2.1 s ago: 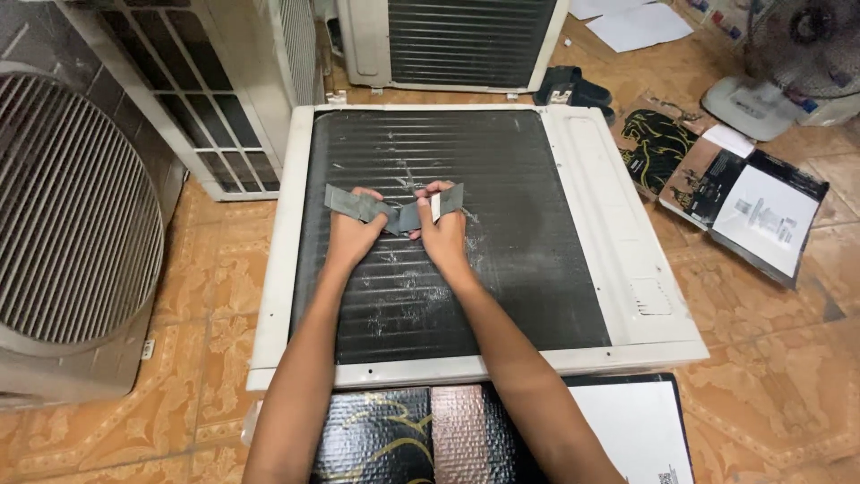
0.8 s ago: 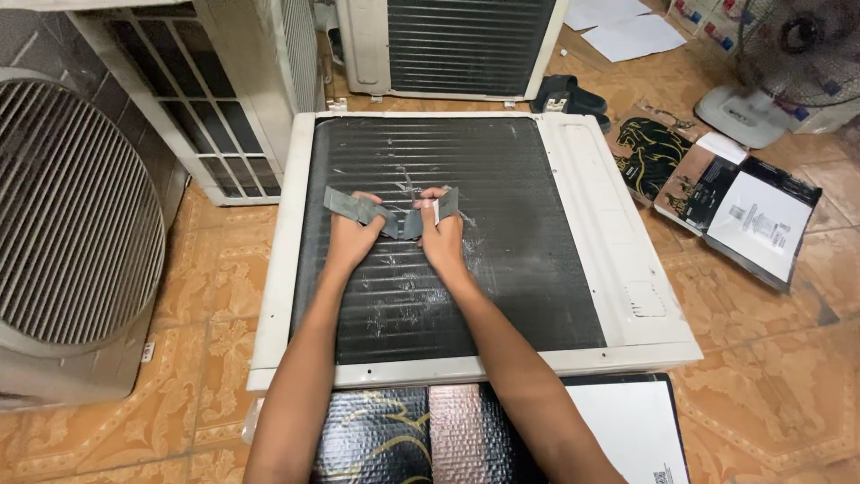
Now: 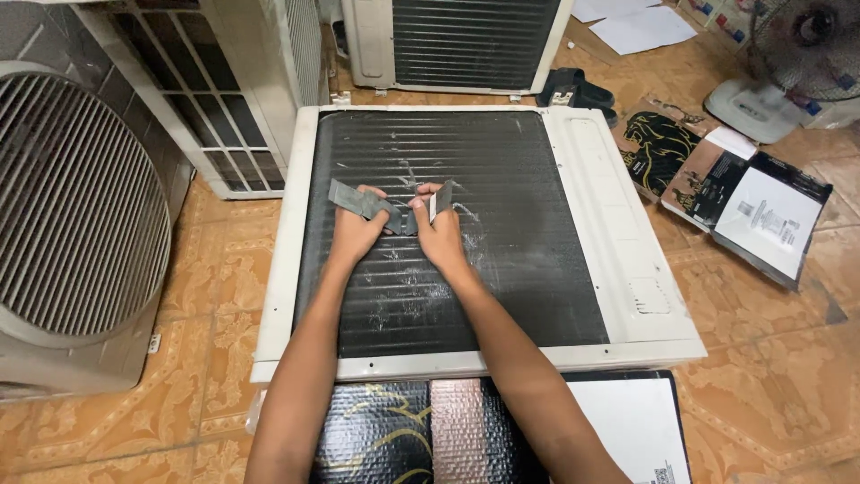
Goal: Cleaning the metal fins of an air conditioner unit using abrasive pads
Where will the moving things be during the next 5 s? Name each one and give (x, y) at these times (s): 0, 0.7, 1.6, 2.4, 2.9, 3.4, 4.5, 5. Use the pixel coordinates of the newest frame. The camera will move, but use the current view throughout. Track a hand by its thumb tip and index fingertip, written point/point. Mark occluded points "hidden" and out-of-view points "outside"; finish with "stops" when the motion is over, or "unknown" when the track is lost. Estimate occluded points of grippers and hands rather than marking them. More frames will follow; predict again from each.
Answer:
grey metal scraper blade with pale grip: (430, 207) (453, 204) (461, 204) (452, 204) (448, 203) stops
left hand: (383, 215)/(385, 199) (390, 211)/(384, 198) (392, 219)/(393, 207) (400, 224)/(401, 211) (399, 218)/(402, 209) (390, 211)/(394, 212) (394, 213)/(398, 208) (398, 214)/(402, 208)
right hand: (417, 202)/(418, 193) (444, 195)/(431, 202) (454, 193)/(440, 202) (443, 197)/(436, 207) (439, 199)/(430, 207) (438, 197)/(426, 207) (428, 201)/(419, 211) (435, 197)/(424, 208)

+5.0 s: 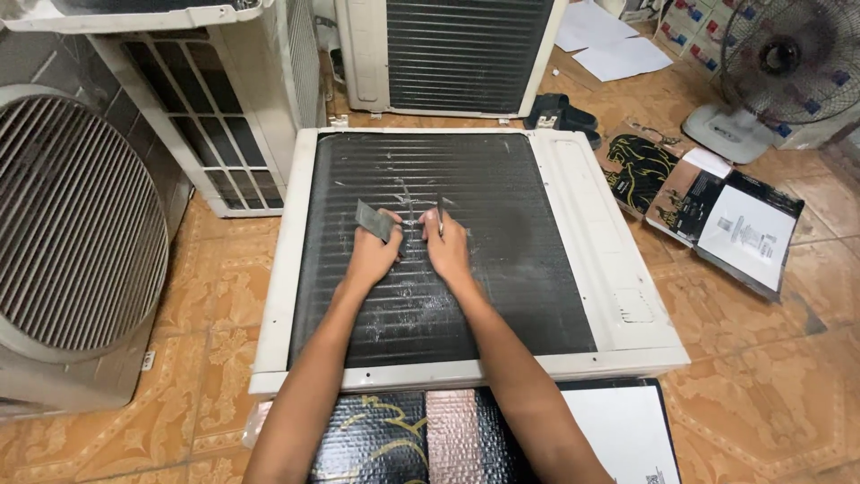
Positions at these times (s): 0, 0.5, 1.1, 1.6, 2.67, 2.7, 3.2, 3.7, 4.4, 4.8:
wide grey metal scraper blade: (376, 223) (379, 226) (380, 224) (377, 226) (388, 229) (389, 229) (394, 235) stops
grey metal scraper blade with pale grip: (441, 219) (437, 222) (433, 220) (436, 221) (464, 221) (464, 221) (464, 227) (459, 227) stops
left hand: (397, 230)/(401, 225) (398, 228)/(401, 223) (396, 224)/(403, 220) (398, 227)/(402, 223) (411, 238)/(404, 219) (412, 240)/(404, 221) (420, 247)/(407, 230) stops
right hand: (431, 214)/(422, 225) (428, 217)/(418, 228) (425, 217)/(416, 225) (427, 217)/(420, 224) (466, 204)/(444, 214) (468, 205)/(446, 214) (468, 210)/(454, 223) (464, 210)/(449, 226) (458, 209)/(444, 223) (453, 211)/(441, 220)

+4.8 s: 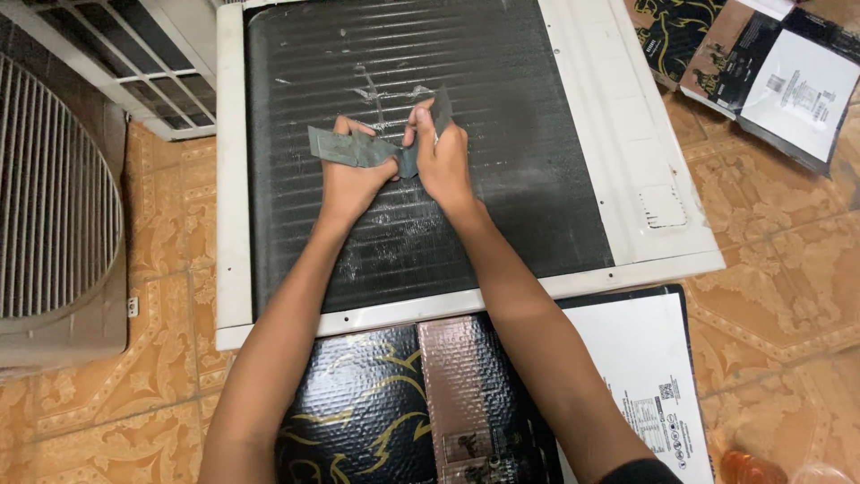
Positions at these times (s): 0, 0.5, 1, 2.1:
wide grey metal scraper blade: (355, 149) (353, 150) (353, 149) (325, 141)
left hand: (391, 164)/(374, 139) (392, 162)/(375, 136) (390, 164)/(376, 138) (360, 137)/(336, 118)

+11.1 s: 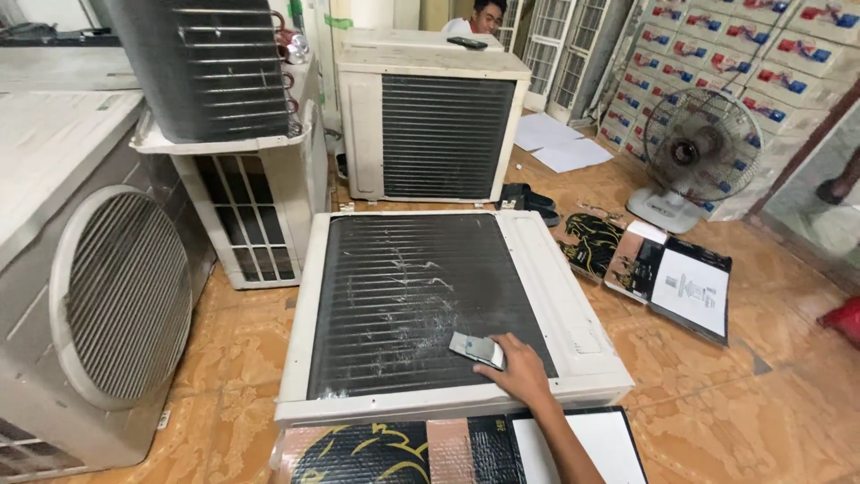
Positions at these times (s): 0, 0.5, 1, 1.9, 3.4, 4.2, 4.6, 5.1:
wide grey metal scraper blade: (474, 350) (468, 352) (443, 347) (398, 348) stops
grey metal scraper blade with pale grip: (478, 347) (480, 349) (464, 342) (483, 324) stops
right hand: (475, 369)/(492, 340) (479, 365)/(483, 340) (453, 358)/(457, 331) (475, 328)/(471, 327) (477, 322)/(472, 321) stops

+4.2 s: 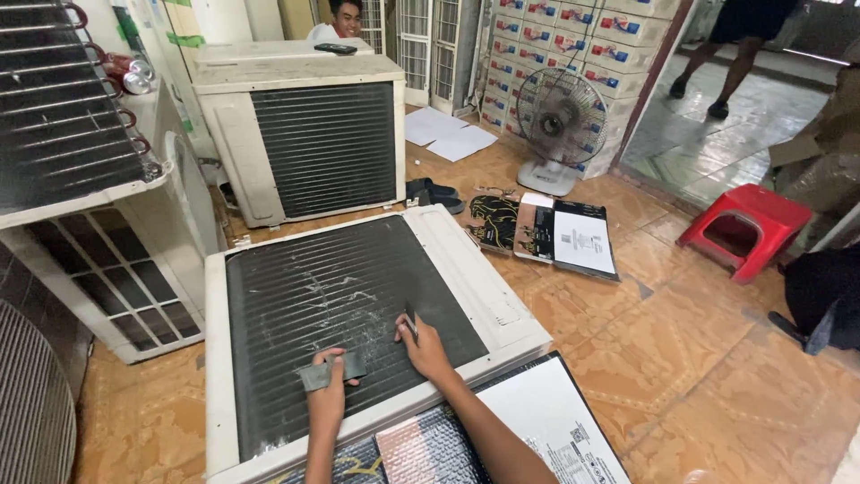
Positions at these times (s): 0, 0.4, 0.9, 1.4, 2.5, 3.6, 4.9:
wide grey metal scraper blade: (332, 371) (327, 373) (331, 373) (329, 376) (328, 357) (330, 350) (326, 349)
left hand: (338, 361)/(343, 355) (333, 364)/(337, 355) (332, 359)/(339, 354) (330, 361)/(339, 357) (346, 346)/(344, 339) (348, 339)/(342, 330) (343, 340)/(340, 333)
right hand: (403, 326)/(397, 325) (401, 326)/(397, 324) (398, 326)/(392, 325) (399, 326)/(393, 324) (393, 317)/(388, 315) (383, 319)/(380, 318) (384, 315)/(380, 316)

